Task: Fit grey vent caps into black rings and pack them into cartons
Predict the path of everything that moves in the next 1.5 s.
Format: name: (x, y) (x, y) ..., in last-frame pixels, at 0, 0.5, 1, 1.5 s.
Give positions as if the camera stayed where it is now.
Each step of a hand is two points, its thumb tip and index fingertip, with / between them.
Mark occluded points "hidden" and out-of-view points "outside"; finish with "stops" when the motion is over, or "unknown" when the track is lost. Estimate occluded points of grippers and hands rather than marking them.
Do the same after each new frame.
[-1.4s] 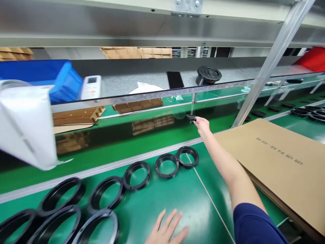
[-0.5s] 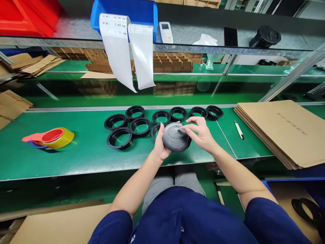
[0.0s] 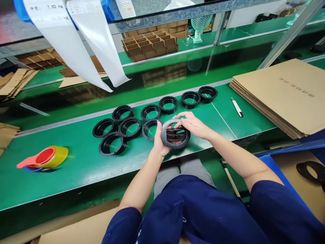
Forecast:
grey round vent cap: (175, 134) (182, 126) (201, 92) (207, 94)
left hand: (159, 120)/(176, 118) (171, 115)/(184, 116) (182, 111)/(194, 112) (185, 114)/(196, 117)
right hand: (180, 120)/(174, 128) (186, 135)/(181, 122) (193, 105)/(196, 86) (201, 103)/(203, 89)

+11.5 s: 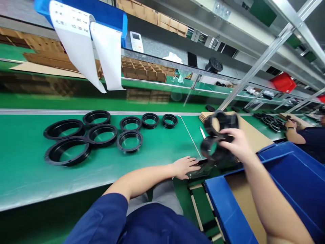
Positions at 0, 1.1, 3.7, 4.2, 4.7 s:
bunch of black rings: (219, 134) (174, 142) (175, 138) stops
left hand: (188, 180)/(199, 168) (152, 170)/(160, 169) unknown
right hand: (221, 142)/(222, 135) (186, 132)/(188, 130) unknown

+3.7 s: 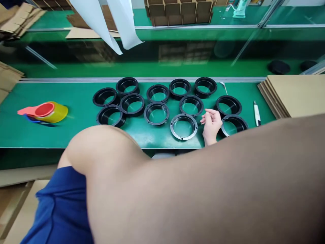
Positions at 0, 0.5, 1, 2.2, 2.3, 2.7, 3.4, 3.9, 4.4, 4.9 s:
grey round vent cap: (279, 67) (279, 67) (279, 67) (279, 67) (279, 67) (264, 65) (203, 58) (151, 123) (178, 134) (198, 137)

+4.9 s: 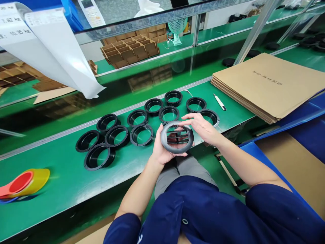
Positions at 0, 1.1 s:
grey round vent cap: (177, 137) (204, 120)
left hand: (162, 124)/(183, 128) (196, 151)/(196, 146)
right hand: (192, 123)/(179, 125) (195, 129)/(203, 112)

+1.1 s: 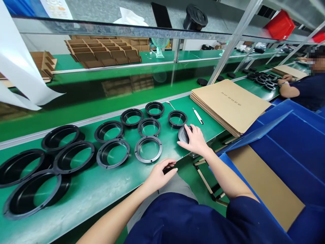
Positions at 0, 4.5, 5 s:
grey round vent cap: (202, 82) hidden (193, 88)

